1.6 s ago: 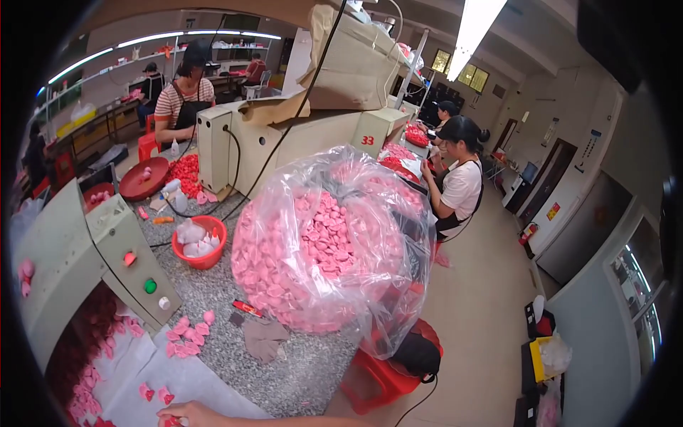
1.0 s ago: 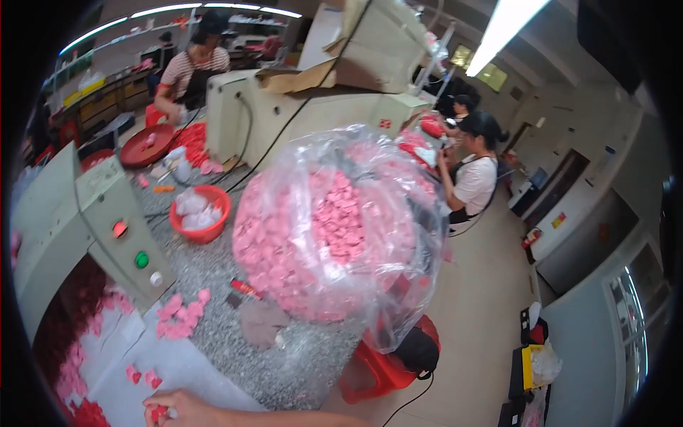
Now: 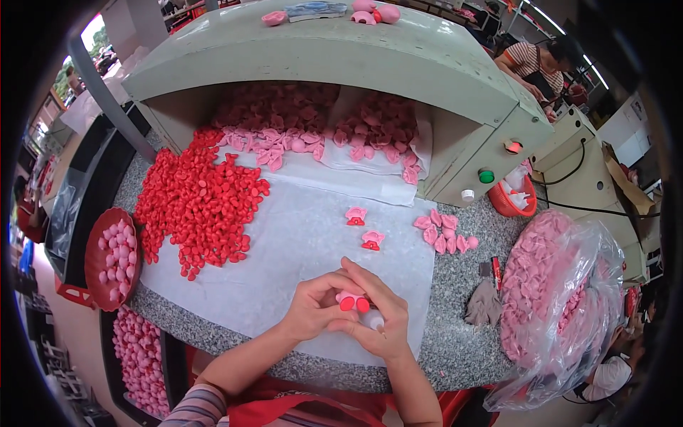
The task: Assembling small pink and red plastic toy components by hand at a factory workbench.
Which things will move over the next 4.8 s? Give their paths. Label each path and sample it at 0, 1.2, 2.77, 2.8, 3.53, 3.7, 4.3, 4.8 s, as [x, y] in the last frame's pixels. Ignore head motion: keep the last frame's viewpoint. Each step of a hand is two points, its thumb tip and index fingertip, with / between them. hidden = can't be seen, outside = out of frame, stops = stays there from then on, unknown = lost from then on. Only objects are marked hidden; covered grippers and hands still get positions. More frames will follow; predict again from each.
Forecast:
pink round toy with red feet: [352, 301] [361, 300] [366, 289] [367, 289] [354, 290] stops
translucent glue squeeze bottle: [375, 320] [394, 314] [375, 310] [376, 311] [377, 318] stops
left hand: [357, 312]/[357, 287] [356, 309]/[363, 283] [349, 297]/[358, 287] [349, 297]/[359, 287] [337, 280]/[351, 271] [339, 282]/[350, 278] [335, 280]/[346, 279] [337, 283]/[351, 276]
right hand: [328, 325]/[348, 270] [361, 304]/[359, 268] [372, 293]/[364, 269] [371, 292]/[363, 269] [346, 299]/[368, 288] [344, 302]/[368, 291] [343, 299]/[359, 286] [343, 298]/[362, 287]

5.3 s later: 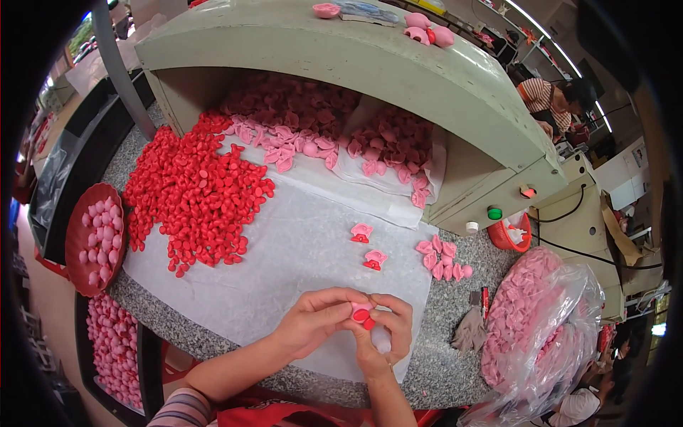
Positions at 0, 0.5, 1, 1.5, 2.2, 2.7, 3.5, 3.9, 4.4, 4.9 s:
pink round toy with red feet: [363, 314] [360, 308] [358, 311] [358, 309] [356, 327] [347, 330] [355, 304] [354, 308] [353, 311] [357, 297]
translucent glue squeeze bottle: [381, 338] [388, 322] [388, 321] [389, 317] [398, 322] [386, 328] [387, 330] [386, 334] [382, 335] [386, 327]
left hand: [345, 308]/[362, 300] [349, 299]/[366, 291] [351, 307]/[365, 292] [358, 308]/[371, 291] [348, 326]/[364, 290] [340, 331]/[364, 286] [351, 311]/[362, 287] [348, 309]/[359, 295] [348, 310]/[356, 302] [342, 287]/[361, 281]
right hand: [343, 319]/[370, 310] [369, 311]/[362, 289] [365, 313]/[361, 293] [365, 311]/[360, 288] [375, 320]/[366, 305] [357, 333]/[351, 321] [354, 318]/[366, 296] [359, 319]/[365, 301] [360, 319]/[363, 302] [355, 312]/[372, 299]

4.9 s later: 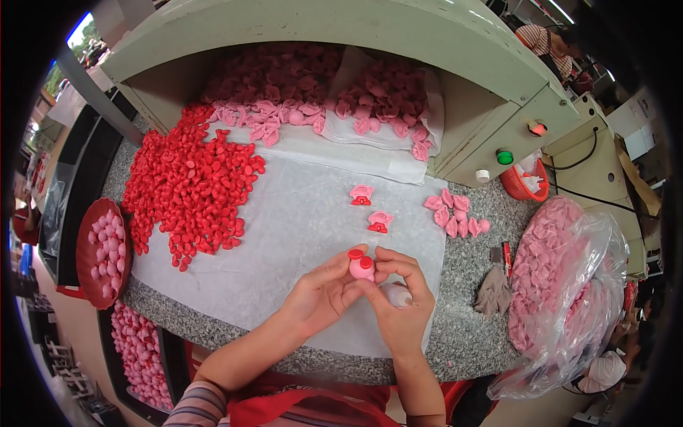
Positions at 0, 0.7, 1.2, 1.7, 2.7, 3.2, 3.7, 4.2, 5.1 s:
translucent glue squeeze bottle: [397, 296] [393, 297] [379, 220] [370, 290] [385, 274] [380, 334] [373, 338] stops
pink toy half with red feet: [379, 221] [379, 221] [364, 219] [339, 285] [324, 258] [331, 272] [330, 273] [334, 277] hidden
left hand: [343, 257]/[365, 248] [324, 261]/[335, 244] [104, 244]/[94, 238] [344, 257]/[358, 237] [305, 248]/[331, 243] [315, 276]/[333, 247] [317, 282]/[332, 249] [320, 284]/[335, 253] unknown
right hand: [361, 283]/[378, 267] [363, 282]/[370, 277] [368, 226]/[389, 202] [343, 276]/[350, 247] [372, 286]/[394, 247] [366, 323]/[382, 307] [356, 323]/[366, 311] stops

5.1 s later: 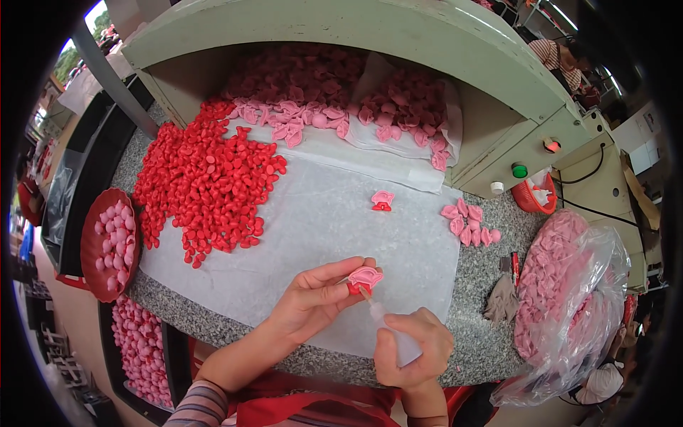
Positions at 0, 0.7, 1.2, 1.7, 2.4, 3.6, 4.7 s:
translucent glue squeeze bottle: [398, 339] [411, 332] [412, 329] [418, 328] [417, 329] [403, 342] [400, 341]
right hand: [382, 325]/[394, 315] [396, 321]/[409, 309] [399, 318]/[409, 307] [406, 317]/[414, 305] [405, 317]/[414, 305] [389, 329]/[400, 316] [385, 331]/[396, 318]

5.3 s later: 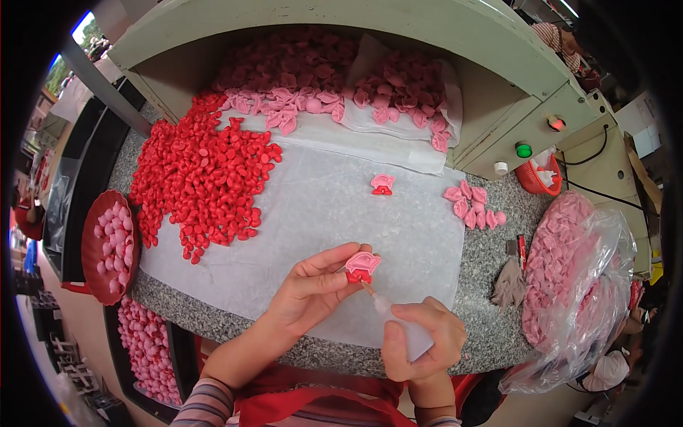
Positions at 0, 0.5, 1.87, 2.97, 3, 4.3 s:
translucent glue squeeze bottle: [409, 333] [407, 332] [438, 278] [415, 306] [415, 306] [399, 322]
pink toy half with red feet: [362, 267] [357, 263] [344, 251] [367, 280] [367, 280] [358, 291]
pink domed half shell: [501, 218] [501, 218] [501, 218] [380, 279] [380, 279] [368, 291]
left hand: [342, 278]/[355, 243] [338, 273]/[349, 237] [320, 259]/[336, 225] [358, 294]/[366, 259] [358, 295]/[366, 260] [358, 306]/[362, 270]
right hand: [390, 320]/[404, 306] [391, 319]/[404, 307] [420, 272]/[420, 260] [370, 299]/[385, 273] [371, 299]/[385, 273] [361, 304]/[379, 280]

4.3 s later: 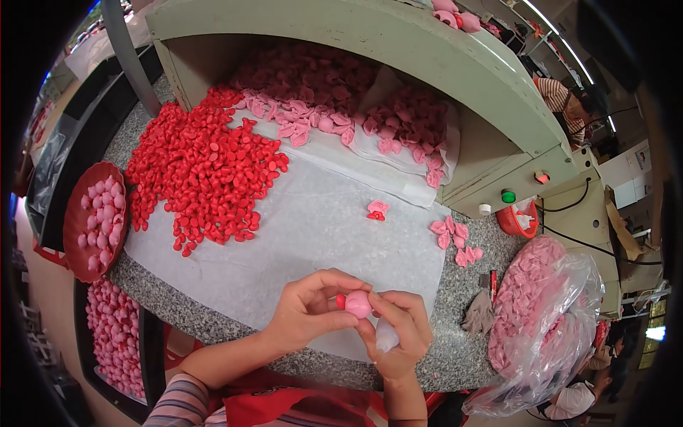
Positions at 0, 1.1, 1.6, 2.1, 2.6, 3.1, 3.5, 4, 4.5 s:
translucent glue squeeze bottle: [386, 334] [398, 328] [403, 317] [400, 314] [399, 314] [387, 327] [384, 326] [401, 331] [401, 330]
pink domed half shell: [361, 304] [362, 299] [359, 297] [355, 296] [351, 298] [354, 312] [352, 309] [354, 317] [356, 316]
left hand: [351, 316]/[359, 284] [339, 297]/[360, 272] [350, 307]/[359, 275] [357, 312]/[355, 277] [360, 320]/[366, 279] [355, 321]/[357, 297] [356, 322]/[356, 295] [352, 326]/[355, 300] [353, 325]/[357, 302]
right hand: [352, 315]/[373, 294] [355, 312]/[373, 303] [367, 309]/[374, 299] [368, 296]/[371, 284] [363, 312]/[365, 276] [339, 335]/[357, 284] [335, 329]/[357, 285] [364, 316]/[363, 307] [365, 316]/[366, 310]

